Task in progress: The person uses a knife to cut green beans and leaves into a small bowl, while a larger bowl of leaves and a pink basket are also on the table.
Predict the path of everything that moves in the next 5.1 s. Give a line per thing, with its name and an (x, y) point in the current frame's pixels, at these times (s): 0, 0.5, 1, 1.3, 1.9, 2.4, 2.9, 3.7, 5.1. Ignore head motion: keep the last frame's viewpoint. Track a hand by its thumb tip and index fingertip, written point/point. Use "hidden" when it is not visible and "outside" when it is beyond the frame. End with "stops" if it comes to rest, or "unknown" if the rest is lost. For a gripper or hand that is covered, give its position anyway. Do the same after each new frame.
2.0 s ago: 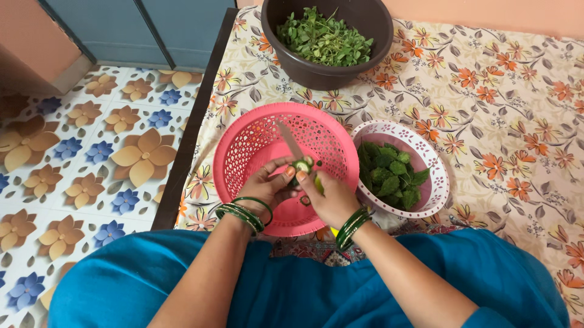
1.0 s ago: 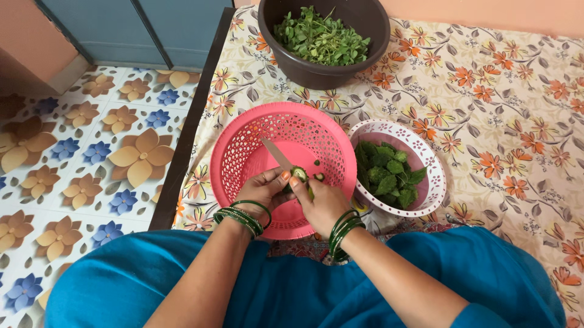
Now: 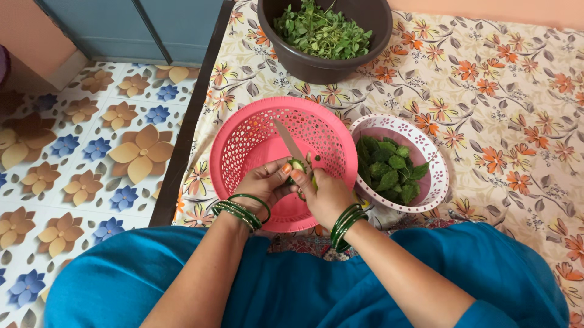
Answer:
knife with yellow-green handle: (299, 159) (293, 158) (298, 159) (292, 161) (287, 164) (305, 154) (304, 158) (302, 159) (313, 162)
green bitter gourd: (294, 170) (290, 170) (290, 175) (290, 173) (287, 174) (294, 170) (296, 173) (280, 166) (297, 171)
left hand: (287, 167)/(297, 162) (285, 166)/(292, 158) (283, 168)/(295, 171) (283, 169)/(292, 165) (281, 169)/(289, 166) (282, 167)/(294, 160) (287, 170)/(298, 166) (287, 168)/(286, 158) (287, 169)/(300, 167)
right hand: (295, 174)/(309, 187) (295, 171)/(307, 189) (289, 181)/(311, 182) (289, 176)/(307, 187) (289, 176)/(309, 194) (294, 180)/(314, 176) (291, 183)/(313, 173) (305, 174)/(321, 166) (297, 182)/(319, 175)

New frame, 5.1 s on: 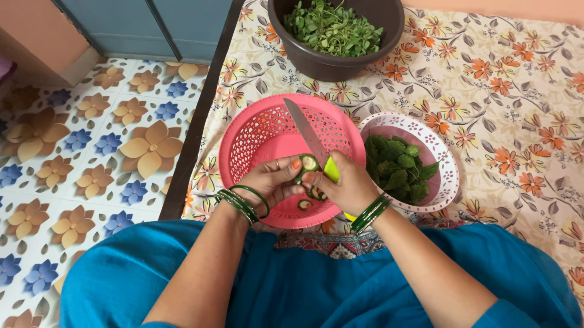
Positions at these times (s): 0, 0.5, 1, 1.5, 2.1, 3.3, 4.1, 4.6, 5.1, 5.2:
knife with yellow-green handle: (322, 158) (305, 158) (314, 154) (315, 161) (313, 156) (301, 159) (324, 147) (321, 155) (300, 157) (298, 155)
green bitter gourd: (306, 167) (304, 170) (301, 164) (304, 169) (302, 163) (303, 167) (298, 152) (308, 164) (305, 165) (303, 165)
left hand: (296, 164)/(309, 162) (296, 166)/(305, 159) (292, 161)/(302, 156) (297, 167)/(308, 166) (294, 166)/(304, 158) (295, 165)/(304, 162) (294, 160)/(300, 146) (299, 165)/(312, 161) (297, 164)/(305, 157) (296, 163)/(302, 154)
right hand: (306, 177)/(328, 171) (303, 177)/(321, 184) (309, 173)/(311, 176) (302, 176)/(318, 171) (309, 171)/(314, 181) (302, 172)/(312, 186) (321, 158)/(330, 157) (306, 177)/(328, 169) (303, 172)/(311, 179) (305, 171)/(310, 183)

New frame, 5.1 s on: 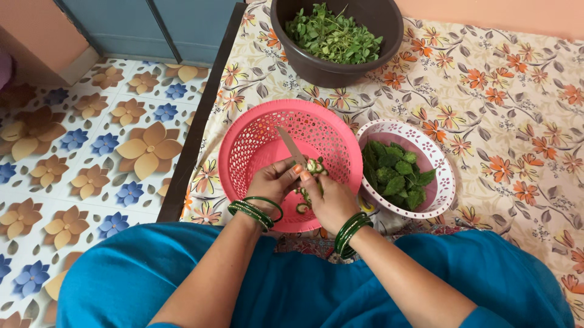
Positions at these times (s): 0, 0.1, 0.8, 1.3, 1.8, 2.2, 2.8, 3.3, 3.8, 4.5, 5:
knife with yellow-green handle: (301, 161) (299, 160) (316, 164) (298, 163) (320, 163) (309, 159) (314, 150) (324, 160) (315, 164) (301, 158) (316, 160)
left hand: (298, 168)/(306, 162) (297, 167)/(304, 159) (299, 169)/(310, 172) (296, 168)/(302, 163) (301, 168)/(309, 173) (300, 169)/(308, 167) (292, 162)/(296, 149) (297, 164)/(309, 165) (300, 169)/(310, 169) (298, 167)/(307, 166) (298, 170)/(307, 173)
right hand: (305, 176)/(312, 183) (306, 175)/(310, 187) (303, 177)/(321, 172) (305, 178)/(307, 189) (308, 183)/(330, 180) (308, 175)/(317, 181) (324, 158)/(330, 168) (308, 177)/(326, 170) (304, 177)/(324, 180) (305, 175)/(314, 183) (306, 182)/(326, 170)

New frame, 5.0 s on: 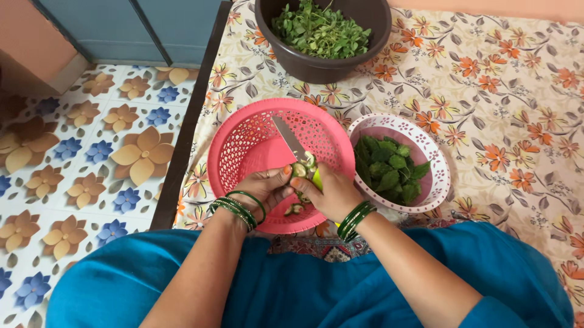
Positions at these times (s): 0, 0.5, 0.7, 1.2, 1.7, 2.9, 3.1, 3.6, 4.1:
knife with yellow-green handle: (304, 159) (292, 158) (295, 162) (289, 161) (301, 155) (287, 162) (286, 161) (311, 153) (301, 161)
green bitter gourd: (297, 170) (293, 168) (298, 172) (294, 168) (295, 165) (292, 171) (291, 169) (278, 163) (289, 168)
left hand: (287, 170)/(296, 172) (286, 169)/(294, 170) (288, 173)/(296, 174) (288, 168)/(295, 168) (285, 166)/(293, 168) (285, 172)/(293, 174) (284, 170)/(291, 172) (273, 165)/(276, 160) (280, 167)/(288, 168)
right hand: (294, 182)/(316, 168) (294, 177)/(305, 188) (296, 181)/(307, 184) (295, 176)/(299, 189) (293, 175)/(311, 174) (294, 176)/(294, 183) (294, 175)/(293, 189) (304, 172)/(323, 156) (292, 178)/(309, 172)

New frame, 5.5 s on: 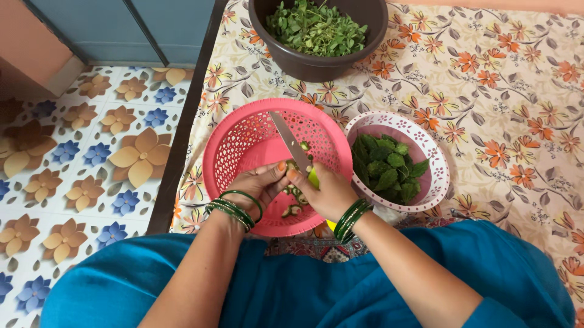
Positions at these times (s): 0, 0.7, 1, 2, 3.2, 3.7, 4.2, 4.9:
knife with yellow-green handle: (304, 164) (280, 156) (307, 148) (309, 156) (307, 141) (376, 113) (417, 135) (428, 134)
left hand: (279, 165)/(286, 164) (277, 164)/(282, 161) (279, 162)/(285, 158) (281, 163)/(281, 153) (272, 160)/(278, 152) (335, 151)/(335, 146) (389, 171)/(385, 166) (405, 155)/(409, 142)
right hand: (292, 174)/(308, 178) (289, 171)/(296, 188) (302, 165)/(312, 176) (302, 166)/(313, 173) (307, 152)/(325, 164) (368, 136)/(381, 125) (414, 151)/(423, 147) (420, 142)/(423, 161)

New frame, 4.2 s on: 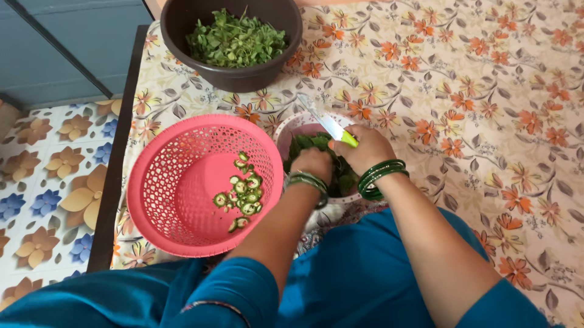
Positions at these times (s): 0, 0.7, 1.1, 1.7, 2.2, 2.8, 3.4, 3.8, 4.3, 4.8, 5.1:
knife with yellow-green handle: (333, 128) (341, 125) (332, 125) (351, 117) (221, 162) (204, 179) (212, 179) (201, 177) (206, 177) (219, 167) (207, 175)
green bitter gourd: hidden (325, 142) (324, 141) (258, 142) (201, 187) (209, 197) (213, 195) (211, 193) (210, 193) (213, 184) (215, 190)
left hand: (324, 166)/(321, 161) (328, 148)/(331, 135) (330, 151)/(331, 137) (260, 128)/(263, 133) (200, 180)/(207, 179) (207, 185)/(216, 185) (207, 191)/(216, 184) (204, 186)/(209, 178) (204, 189)/(214, 183) (205, 186)/(217, 178) (209, 186)/(218, 180)
right hand: (332, 143)/(343, 138) (334, 134)/(345, 151) (332, 134)/(340, 141) (347, 142)/(364, 133) (218, 173)/(242, 180) (214, 188)/(232, 196) (215, 193)/(229, 197) (215, 188)/(230, 204) (211, 192)/(228, 195) (213, 187)/(231, 183) (213, 190)/(228, 197)

